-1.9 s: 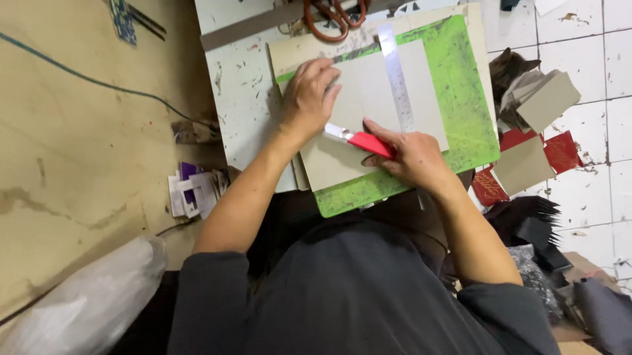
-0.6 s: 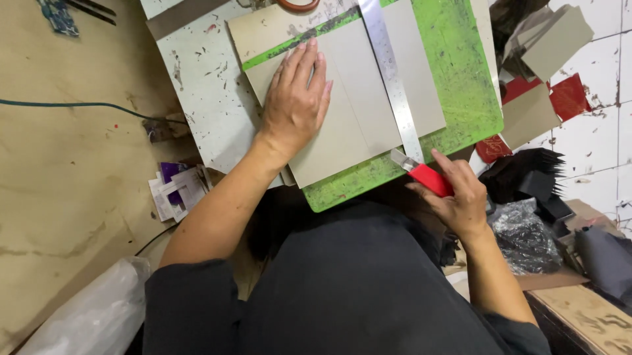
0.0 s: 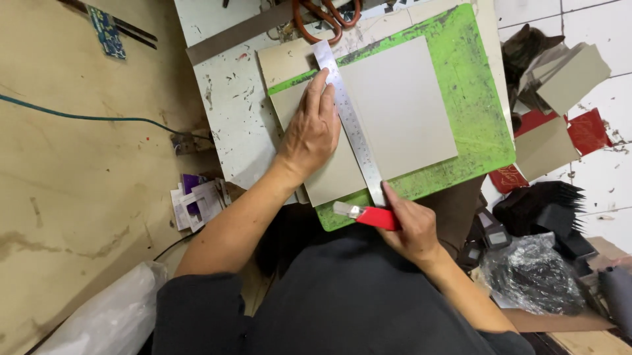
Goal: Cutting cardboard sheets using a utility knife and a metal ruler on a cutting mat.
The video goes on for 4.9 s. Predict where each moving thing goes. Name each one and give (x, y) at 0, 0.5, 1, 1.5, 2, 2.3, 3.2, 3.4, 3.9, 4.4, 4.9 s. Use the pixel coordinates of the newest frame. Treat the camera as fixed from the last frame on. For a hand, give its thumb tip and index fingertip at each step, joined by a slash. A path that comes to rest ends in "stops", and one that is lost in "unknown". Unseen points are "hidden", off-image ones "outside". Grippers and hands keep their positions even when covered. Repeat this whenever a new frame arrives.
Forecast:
red utility knife: (371, 215) (368, 210) (371, 209) (372, 209) (371, 206) (426, 162) (354, 88) (382, 162) (411, 145) (354, 88) (397, 211)
left hand: (334, 108)/(331, 87) (334, 110)/(340, 86) (334, 110)/(340, 84) (335, 110)/(341, 83) (362, 130)/(342, 83) (372, 144)/(342, 80) (350, 142)/(344, 91) (369, 163)/(344, 88) (367, 162)/(343, 89) (356, 137)/(342, 92) (368, 162)/(344, 91)
right hand: (377, 217)/(385, 188) (374, 215)/(383, 181) (378, 217)/(386, 180) (380, 213)/(386, 181) (381, 217)/(387, 180) (421, 185)/(432, 149) (355, 145)/(360, 83) (395, 211)/(387, 156) (425, 195)/(418, 143) (371, 124)/(357, 86) (415, 264)/(403, 212)

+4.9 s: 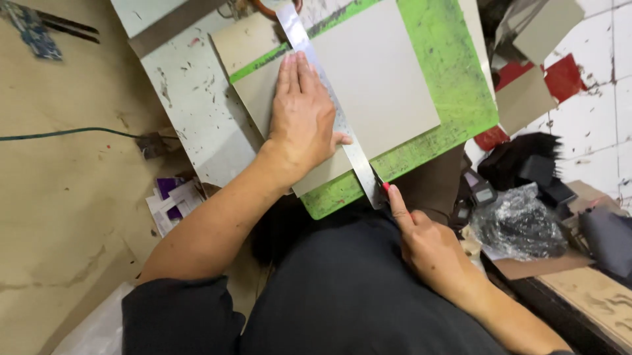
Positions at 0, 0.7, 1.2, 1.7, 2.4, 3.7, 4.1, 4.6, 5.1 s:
red utility knife: (385, 188) (321, 60) (385, 190) (337, 69) (387, 194) (390, 184) (328, 67) (376, 171) (359, 104)
right hand: (409, 239)/(392, 188) (346, 101)/(326, 58) (411, 241)/(392, 190) (335, 130)/(346, 62) (412, 246)/(394, 193) (424, 235)/(399, 184) (350, 107)/(335, 61) (407, 227)/(382, 170) (388, 149)/(363, 98)

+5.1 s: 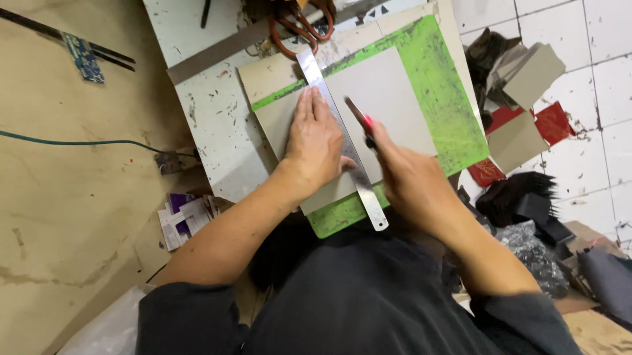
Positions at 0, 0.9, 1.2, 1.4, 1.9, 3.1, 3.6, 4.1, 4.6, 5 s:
red utility knife: (366, 124) (391, 209) (357, 110) (336, 88) (387, 209) (388, 211) (342, 97) (370, 169) (372, 134) (333, 97)
right hand: (391, 165)/(371, 119) (422, 263)/(397, 207) (375, 145)/(364, 105) (356, 118)/(342, 82) (410, 260)/(393, 208) (411, 261)/(396, 209) (366, 134)/(349, 93) (386, 214)/(374, 165) (395, 175)/(376, 128) (353, 131)/(336, 98)

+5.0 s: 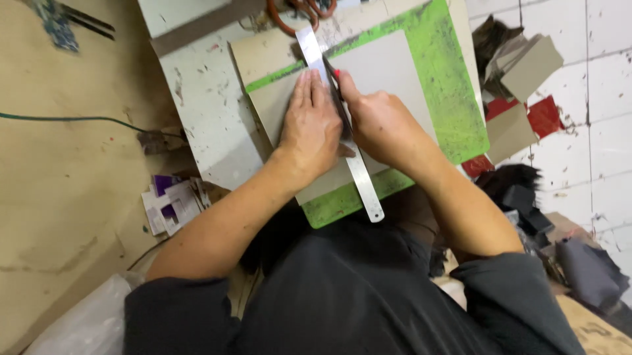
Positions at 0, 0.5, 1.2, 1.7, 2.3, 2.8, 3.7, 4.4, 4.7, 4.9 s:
red utility knife: (337, 76) (393, 197) (341, 84) (392, 205) (337, 76) (388, 181) (493, 160) (473, 73) (543, 78) (487, 90)
short steel ruler: (343, 125) (347, 122) (344, 124) (347, 125) (345, 130) (346, 131) (455, 111) (458, 119) stops
grey cardboard stack: (381, 75) (381, 75) (381, 75) (381, 75) (381, 75) (381, 75) (381, 75) (439, 152) (500, 155) (420, 165)
grey cardboard stack: hidden hidden hidden hidden hidden hidden (313, 138) (316, 131) (270, 126) (291, 129)
left hand: (351, 155)/(327, 86) (359, 153)/(329, 79) (349, 146)/(328, 83) (359, 155)/(330, 82) (348, 143)/(327, 86) (354, 163)/(328, 89) (282, 117)/(249, 106) (288, 110)/(278, 108) (243, 116)/(236, 104) (274, 116)/(261, 101)
right hand: (356, 113)/(340, 76) (419, 252)/(397, 193) (353, 136)/(347, 81) (415, 259)/(398, 204) (356, 116)/(340, 71) (394, 212)/(386, 170) (471, 159)/(495, 143) (423, 100)/(440, 91) (468, 99)/(490, 91) (425, 110)/(443, 105)

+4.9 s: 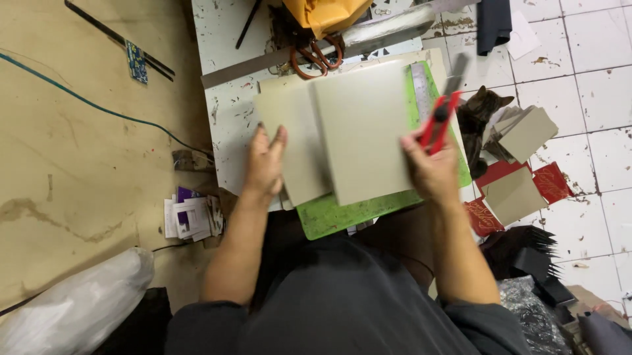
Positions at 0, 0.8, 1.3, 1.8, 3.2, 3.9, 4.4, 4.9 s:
red utility knife: (441, 116) (398, 154) stops
grey cardboard stack: (365, 133) (354, 169) (355, 183) (346, 179) (364, 172) (381, 164) (400, 175) (387, 176)
grey cardboard stack: (293, 146) (354, 150) (356, 175) (351, 169) (348, 170) (331, 159) (346, 170) (339, 168)
left hand: (281, 131)/(273, 123) (328, 179)/(326, 158) (324, 187)/(302, 150) (320, 182)/(315, 156) (342, 170)/(356, 156) (317, 162)/(327, 143) (311, 164)/(319, 147) (311, 166)/(301, 140)
right hand: (401, 136)/(416, 133) (400, 156)/(399, 132) (381, 187)/(387, 155) (382, 190)/(379, 196) (377, 171)/(367, 161) (414, 162)/(409, 158) (397, 173)/(388, 165) (394, 170)/(386, 164)

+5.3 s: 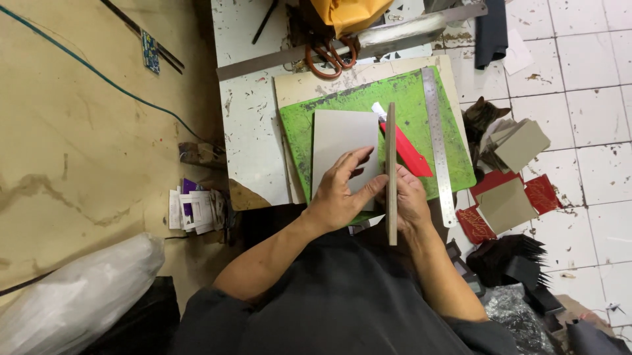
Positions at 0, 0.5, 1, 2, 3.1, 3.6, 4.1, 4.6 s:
grey cardboard stack: (392, 173) (385, 172) (383, 171) (386, 166) (375, 165) (364, 164) (368, 157) (362, 154)
single grey cardboard sheet: hidden hidden hidden hidden hidden hidden (279, 135) (313, 148)
left hand: (385, 183)/(374, 148) (382, 179)/(374, 151) (379, 177)/(374, 151) (376, 167)/(371, 135) (357, 168)/(357, 133) (328, 166)/(339, 146) (242, 148)/(249, 142) (285, 155)/(288, 152)
right hand: (385, 173)/(385, 166) (383, 169)/(382, 170) (384, 170)/(382, 171) (381, 170)/(381, 171) (390, 166)/(385, 163) (396, 159)/(395, 158) (404, 150)/(406, 145) (374, 156)/(382, 142)

